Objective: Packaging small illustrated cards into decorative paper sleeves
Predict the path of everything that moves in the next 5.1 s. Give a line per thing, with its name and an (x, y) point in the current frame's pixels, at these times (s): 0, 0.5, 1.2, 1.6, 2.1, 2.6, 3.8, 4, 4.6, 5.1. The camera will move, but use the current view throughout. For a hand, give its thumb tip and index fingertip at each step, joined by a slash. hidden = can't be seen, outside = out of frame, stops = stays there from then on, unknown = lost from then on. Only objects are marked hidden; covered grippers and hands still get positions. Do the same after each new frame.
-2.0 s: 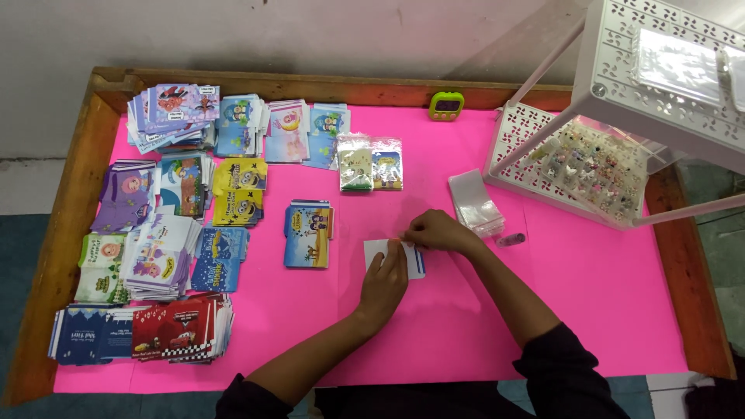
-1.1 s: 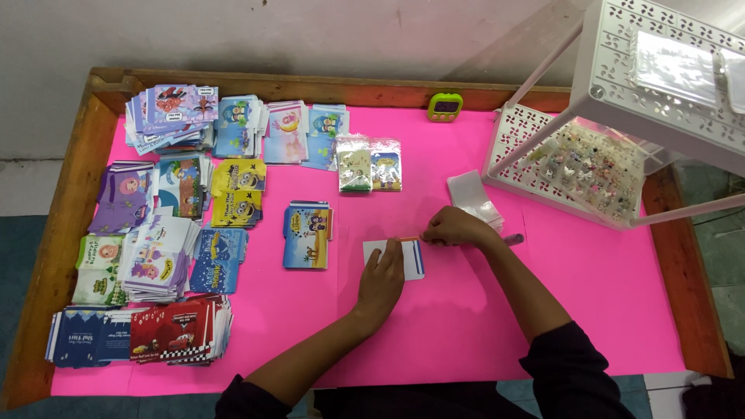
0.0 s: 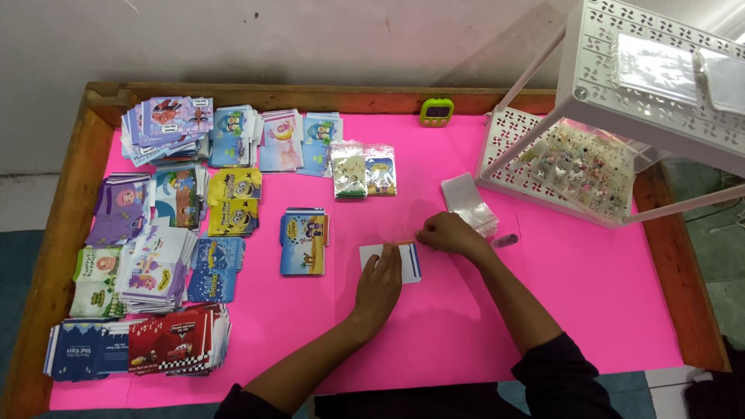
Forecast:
blue illustrated paper envelope: (391, 264) (391, 262) (422, 215) (410, 215) (402, 217) (406, 226) (403, 228) (404, 230) (407, 237) (411, 243)
left hand: (391, 265)/(395, 249) (398, 258)/(393, 244) (403, 244)/(391, 232) (400, 241)/(395, 243) (397, 233)/(398, 231) (400, 241)/(397, 227) (392, 238)/(391, 235) (391, 237)/(392, 235) (391, 242)/(394, 241) (396, 246)/(399, 245)
right hand: (419, 236)/(425, 244) (412, 250)/(412, 240) (408, 242)/(416, 238) (412, 236)/(409, 246) (436, 236)/(423, 217) (414, 239)/(419, 216) (410, 243)/(420, 220) (410, 244)/(419, 221) (413, 241)/(422, 222) (414, 237)/(418, 239)

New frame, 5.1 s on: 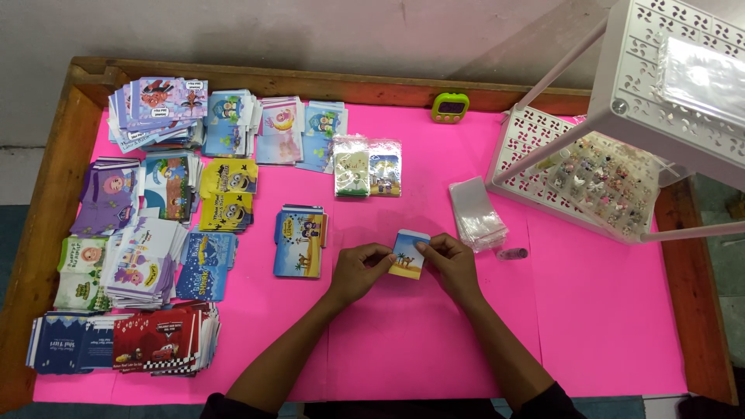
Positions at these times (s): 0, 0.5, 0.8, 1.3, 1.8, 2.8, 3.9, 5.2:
blue illustrated paper envelope: (409, 254) (409, 255) (409, 253) (408, 251) (401, 273) (384, 263) (396, 277) (397, 273)
left hand: (392, 257)/(395, 255) (391, 258)/(395, 256) (392, 258)/(395, 258) (391, 254)/(395, 255) (398, 256)/(394, 243) (375, 242)/(377, 244) (398, 255)/(394, 248) (393, 252)/(391, 250)
right hand: (413, 246)/(417, 249) (417, 244)/(418, 246) (421, 240)/(419, 240) (418, 242)/(417, 246) (406, 254)/(399, 253) (405, 259)/(399, 262) (400, 257)/(396, 261) (398, 256)/(394, 253)

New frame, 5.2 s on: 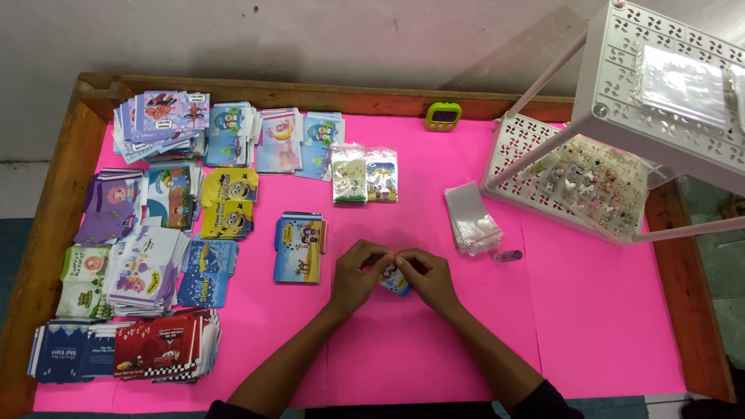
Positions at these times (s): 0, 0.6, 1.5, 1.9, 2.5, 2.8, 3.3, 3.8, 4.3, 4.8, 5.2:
blue illustrated paper envelope: (396, 278) (371, 249) (409, 247) (401, 238) (401, 276) (400, 280) (401, 283) (403, 287) (402, 286) (384, 267) (393, 264)
left hand: (392, 257)/(389, 255) (352, 234)/(355, 236) (391, 255)/(392, 254) (384, 250)/(384, 252) (388, 265)/(388, 264) (396, 262)/(394, 258) (396, 262)/(397, 250) (397, 264)/(398, 252) (394, 261)/(397, 252) (368, 242)/(370, 246) (376, 243)/(377, 243)
right hand: (396, 261)/(392, 259) (425, 248)/(421, 245) (398, 262)/(409, 246) (417, 253)/(426, 233) (408, 257)/(404, 252) (401, 261)/(397, 261) (404, 261)/(398, 262) (403, 263)/(398, 263) (402, 263)/(397, 263) (407, 263)/(404, 263) (396, 264)/(400, 248)

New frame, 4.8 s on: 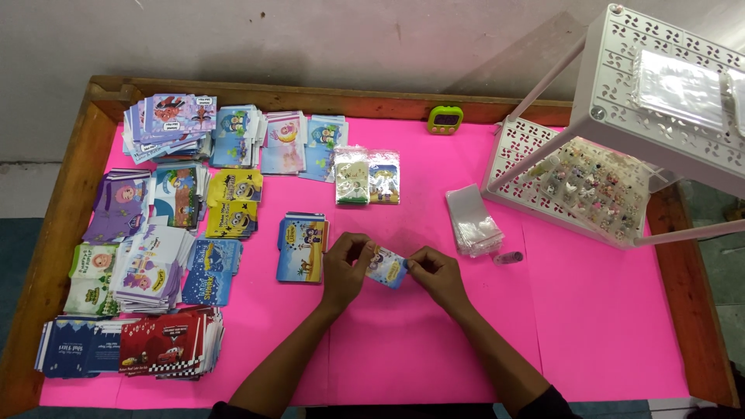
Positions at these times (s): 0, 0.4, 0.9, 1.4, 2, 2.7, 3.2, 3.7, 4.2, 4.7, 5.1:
blue illustrated paper envelope: (385, 267) (394, 264) (400, 254) (402, 254) (395, 253) (398, 253) (419, 243) (406, 256) (399, 250) stops
clear plastic sleeve: (473, 219) (473, 219) (473, 219) (472, 217) (404, 248) (375, 236) (381, 239) (386, 248) stops
left hand: (369, 242)/(372, 245) (378, 243)/(378, 243) (385, 254)/(384, 246) (393, 262)/(392, 257) (400, 265)/(390, 236) (367, 240)/(368, 224) (363, 238)/(364, 224) (372, 241)/(373, 227) (378, 247)/(373, 225) (388, 255)/(380, 234) (390, 257)/(384, 234)
right hand: (408, 263)/(404, 263) (397, 264)/(401, 248) (444, 235)/(449, 222) (448, 232)/(463, 222) (393, 271)/(396, 250) (399, 263)/(412, 243) (429, 244)/(438, 237) (412, 256)/(418, 246) (415, 253)/(419, 240) (409, 261)/(410, 253) (410, 262)/(411, 249)

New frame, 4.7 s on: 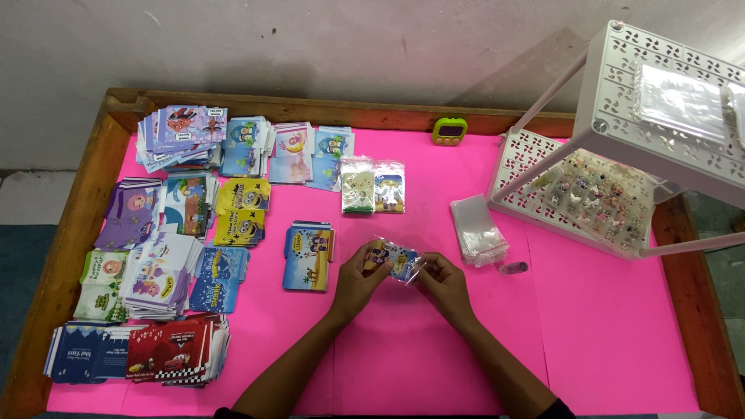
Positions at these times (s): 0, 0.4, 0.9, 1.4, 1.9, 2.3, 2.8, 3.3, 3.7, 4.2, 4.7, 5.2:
blue illustrated paper envelope: (396, 260) (400, 261) (403, 255) (404, 257) (405, 256) (399, 260) (398, 259) (404, 253) (402, 263) (423, 284) (409, 256) (414, 252)
clear plastic sleeve: (391, 258) (395, 259) (400, 254) (401, 254) (403, 254) (399, 260) (400, 249) (404, 245) (404, 253) (424, 281) (409, 248) (414, 244)
left hand: (392, 263)/(385, 242) (395, 265)/(389, 242) (391, 257)/(385, 252) (395, 263)/(388, 254) (395, 261)/(390, 258) (381, 258)/(382, 252) (410, 277)/(397, 267) (390, 265)/(391, 259) (386, 267)/(388, 264) (402, 287)/(401, 283) (391, 264)/(394, 260) (402, 269)/(398, 255)

